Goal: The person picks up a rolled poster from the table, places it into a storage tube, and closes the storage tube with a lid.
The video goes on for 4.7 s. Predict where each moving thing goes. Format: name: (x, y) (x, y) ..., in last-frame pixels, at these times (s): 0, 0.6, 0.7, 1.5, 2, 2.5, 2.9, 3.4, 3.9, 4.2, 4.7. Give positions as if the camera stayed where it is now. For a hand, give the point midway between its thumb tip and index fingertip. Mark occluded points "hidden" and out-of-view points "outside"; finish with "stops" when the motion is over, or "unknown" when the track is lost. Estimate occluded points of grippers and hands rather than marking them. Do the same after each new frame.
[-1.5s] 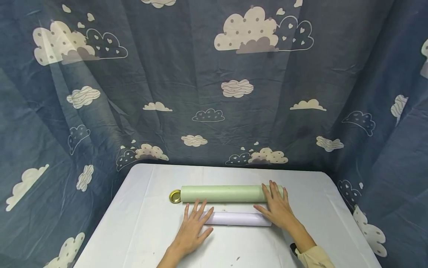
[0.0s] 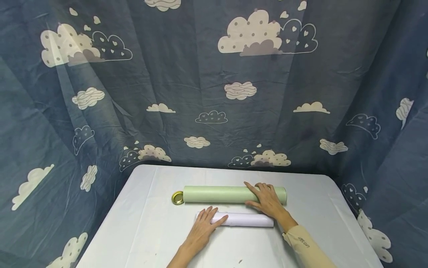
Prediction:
light green storage tube: (235, 195) (240, 196) (244, 195) (282, 198) (276, 201) (268, 201) (258, 203) (258, 204) (260, 206) (261, 206) (255, 207)
white rolled poster: (235, 220) (230, 220) (226, 220) (180, 201) (185, 196) (194, 198) (190, 200) (187, 202) (187, 203) (188, 204) (188, 207)
left hand: (226, 219) (219, 220) (215, 221) (167, 209) (177, 199) (186, 197) (194, 198) (189, 193) (177, 194) (179, 197) (191, 201)
right hand: (251, 192) (256, 195) (260, 195) (297, 201) (292, 204) (285, 202) (276, 204) (275, 205) (279, 207) (278, 207) (273, 208)

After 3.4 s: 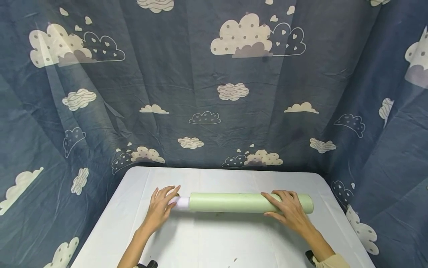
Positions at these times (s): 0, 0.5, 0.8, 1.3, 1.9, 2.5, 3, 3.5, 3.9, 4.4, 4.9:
light green storage tube: (251, 203) (254, 204) (255, 204) (249, 205) (245, 208) (253, 210) (252, 211) (254, 211) (253, 207) (245, 208) (245, 209)
round gold lid: (175, 196) (175, 196) (175, 196) (175, 196) (175, 196) (175, 196) (177, 197) (178, 196) (177, 195) (183, 203) (185, 205)
left hand: (184, 193) (171, 195) (173, 198) (186, 202) (188, 205) (181, 199) (187, 196) (185, 195) (184, 192) (190, 196) (192, 200)
right hand: (268, 202) (272, 204) (271, 205) (267, 206) (263, 208) (269, 210) (270, 211) (271, 211) (269, 208) (263, 209) (263, 209)

